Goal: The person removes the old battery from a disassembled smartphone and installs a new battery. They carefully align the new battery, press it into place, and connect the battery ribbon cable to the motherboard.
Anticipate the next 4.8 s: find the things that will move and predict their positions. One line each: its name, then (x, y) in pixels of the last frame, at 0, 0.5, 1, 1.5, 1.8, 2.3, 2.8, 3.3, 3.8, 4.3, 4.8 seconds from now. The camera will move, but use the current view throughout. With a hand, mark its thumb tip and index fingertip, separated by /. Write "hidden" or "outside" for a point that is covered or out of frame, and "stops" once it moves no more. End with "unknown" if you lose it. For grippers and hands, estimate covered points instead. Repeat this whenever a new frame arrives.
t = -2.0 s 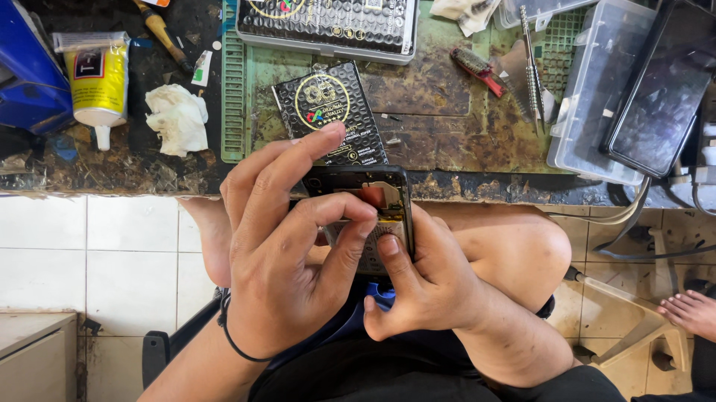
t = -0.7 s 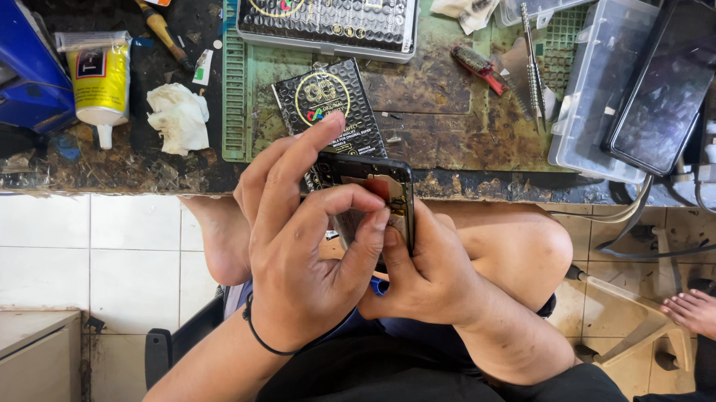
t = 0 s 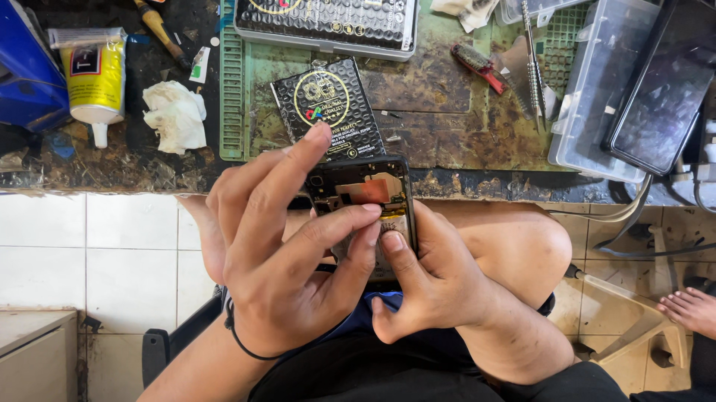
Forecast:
opened smartphone with battery: (360, 214) (359, 217) (360, 220) (365, 221) (364, 225) (355, 228) (354, 228) (352, 228) (377, 222) (402, 229) (407, 234)
left hand: (368, 229)/(374, 219) (360, 207)/(357, 218) (358, 210)/(362, 222) (363, 236)/(377, 230) (363, 231)/(362, 201) (360, 221)/(350, 178) (354, 223)/(353, 179) (355, 224)/(349, 184) (367, 233)/(326, 159) (392, 252)/(366, 257) (400, 260)/(381, 245)
right hand: (378, 300)/(390, 236) (365, 285)/(369, 200) (371, 291)/(378, 230) (369, 300)/(376, 204) (373, 290)/(383, 237) (363, 279)/(358, 213) (360, 279)/(357, 214) (358, 275)/(356, 212) (386, 295)/(407, 229) (410, 312)/(427, 236) (402, 308)/(426, 244)

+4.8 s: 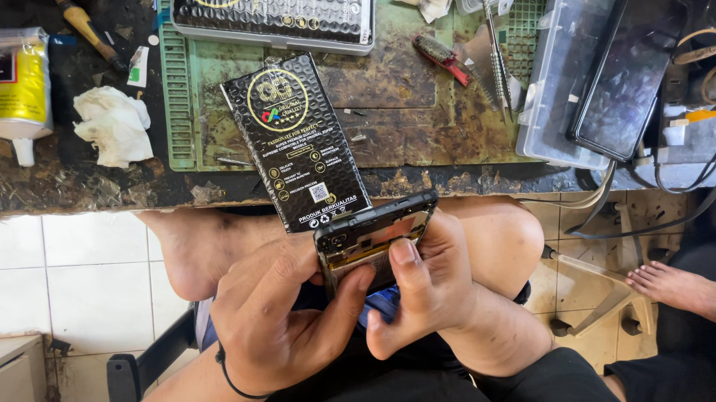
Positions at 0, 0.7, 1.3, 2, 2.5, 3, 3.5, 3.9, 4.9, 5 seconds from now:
opened smartphone with battery: (371, 242) (372, 238) (365, 227) (388, 186) (384, 160) (370, 156) (358, 158) (373, 140) (342, 150) (345, 154)
strip of clear tape: hidden hidden hidden hidden hidden hidden outside outside (214, 191) (250, 196)
left hand: (363, 273)/(342, 258) (361, 260)/(339, 245) (350, 249)/(326, 221) (351, 247)/(329, 211) (337, 261)/(313, 212) outside outside outside (28, 229)/(42, 242) (222, 254)/(231, 256)
right hand: (374, 317)/(390, 254) (384, 320)/(395, 247) (381, 306)/(391, 234) (402, 213)/(392, 165) (390, 211)/(379, 170) (381, 215)/(356, 162) (383, 237)/(349, 150) (375, 219)/(356, 153) (341, 276)/(331, 178) (344, 273)/(329, 210)

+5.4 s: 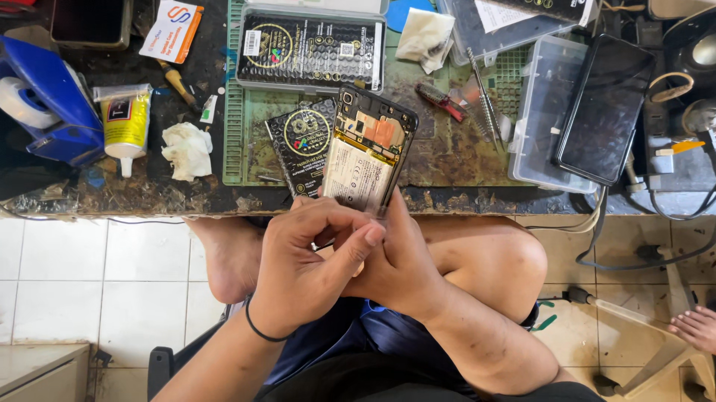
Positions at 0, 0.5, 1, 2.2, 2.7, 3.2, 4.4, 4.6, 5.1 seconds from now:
opened smartphone with battery: (367, 161) (363, 161) (366, 161) (362, 164) (369, 169) (379, 162) (389, 184) (352, 191) (315, 231)
strip of clear tape: (381, 210) (379, 199) (380, 197) (377, 196) hidden hidden hidden hidden hidden
left hand: (378, 236)/(373, 244) (370, 223)/(367, 228) (371, 220)/(368, 225) (366, 209)/(364, 238) (370, 219)/(356, 242) (366, 224)/(344, 243) (349, 227)/(329, 213) (306, 203)/(290, 179) (313, 215)/(310, 168)
right hand: (344, 236)/(350, 206) (324, 262)/(359, 208) (328, 260)/(356, 212) (333, 255)/(384, 200) (348, 241)/(370, 214) (342, 258)/(357, 172) (382, 262)/(405, 200) (396, 279)/(380, 222) (377, 312)/(369, 259)

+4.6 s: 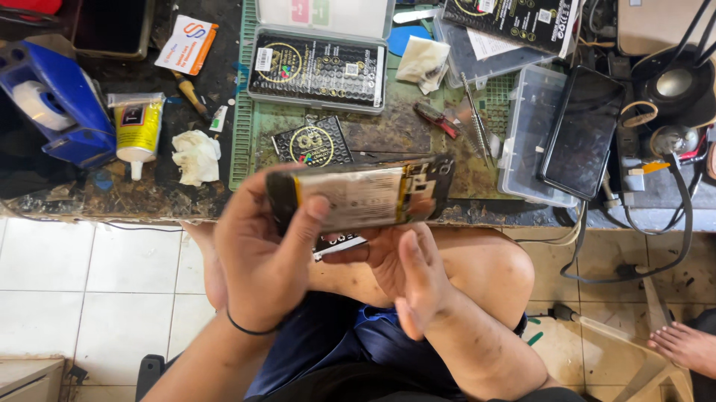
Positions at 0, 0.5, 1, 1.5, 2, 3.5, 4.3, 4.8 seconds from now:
opened smartphone with battery: (360, 197) (325, 233) (327, 221) (327, 219) (354, 214) (365, 201) (352, 203) (347, 201)
strip of clear tape: hidden hidden hidden hidden hidden (64, 151) (144, 183) (370, 223)
left hand: (320, 205)/(304, 184) (326, 217)/(324, 174) (354, 219)/(326, 169) (349, 222)/(325, 170) (226, 183)/(171, 138) (78, 166)/(91, 173) (150, 201)/(156, 214) (365, 252)/(363, 251)
right hand: (399, 278)/(386, 225) (377, 315)/(375, 259) (347, 288)/(357, 246) (338, 282)/(355, 255) (372, 230)/(327, 229) (384, 211)/(324, 229) (358, 234)/(332, 213) (342, 248)/(331, 214)

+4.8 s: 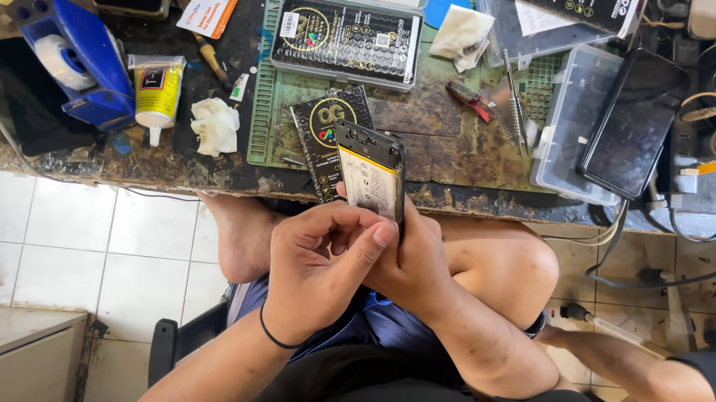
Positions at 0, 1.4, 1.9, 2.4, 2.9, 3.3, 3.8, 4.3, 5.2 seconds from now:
opened smartphone with battery: (371, 181) (365, 179) (370, 173) (372, 176) (371, 178) (372, 178) (372, 182) (359, 192) (349, 203)
strip of clear tape: (396, 205) (384, 191) (387, 184) (389, 185) hidden hidden hidden hidden hidden
left hand: (389, 236)/(386, 235) (378, 210)/(372, 247) (380, 208)/(375, 233) (383, 207)/(372, 243) (388, 222)/(378, 234) (382, 230)/(371, 216) (410, 260)/(395, 178) (383, 195)/(352, 118) (360, 185)/(345, 135)
right hand: (363, 230)/(352, 194) (358, 240)/(355, 189) (357, 233)/(359, 184) (352, 236)/(358, 185) (345, 249)/(352, 194) (359, 249)/(366, 212) (339, 256)/(372, 170) (360, 292)/(369, 249) (358, 298)/(364, 245)

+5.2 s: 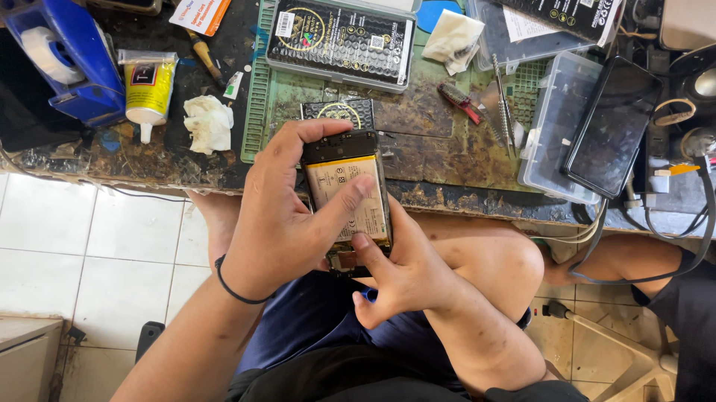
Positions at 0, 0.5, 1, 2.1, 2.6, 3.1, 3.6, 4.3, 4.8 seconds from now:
opened smartphone with battery: (347, 201) (373, 199) (368, 199) (344, 208) (341, 217) (377, 218) (400, 214) (404, 170) (495, 145)
left hand: (361, 182)/(345, 133) (347, 202)/(329, 111) (350, 247)/(317, 123) (354, 172)/(332, 136) (333, 202)/(330, 207) (373, 292)/(403, 274) (390, 289)/(420, 271) (368, 228)/(359, 214) (346, 289)/(319, 293)
right hand: (354, 296)/(360, 243) (387, 296)/(383, 240) (384, 295)/(376, 242) (361, 299)/(369, 241) (375, 296)/(381, 241) (423, 200)/(398, 202) (433, 206)/(349, 205) (469, 218)/(432, 157) (581, 137)/(480, 83)

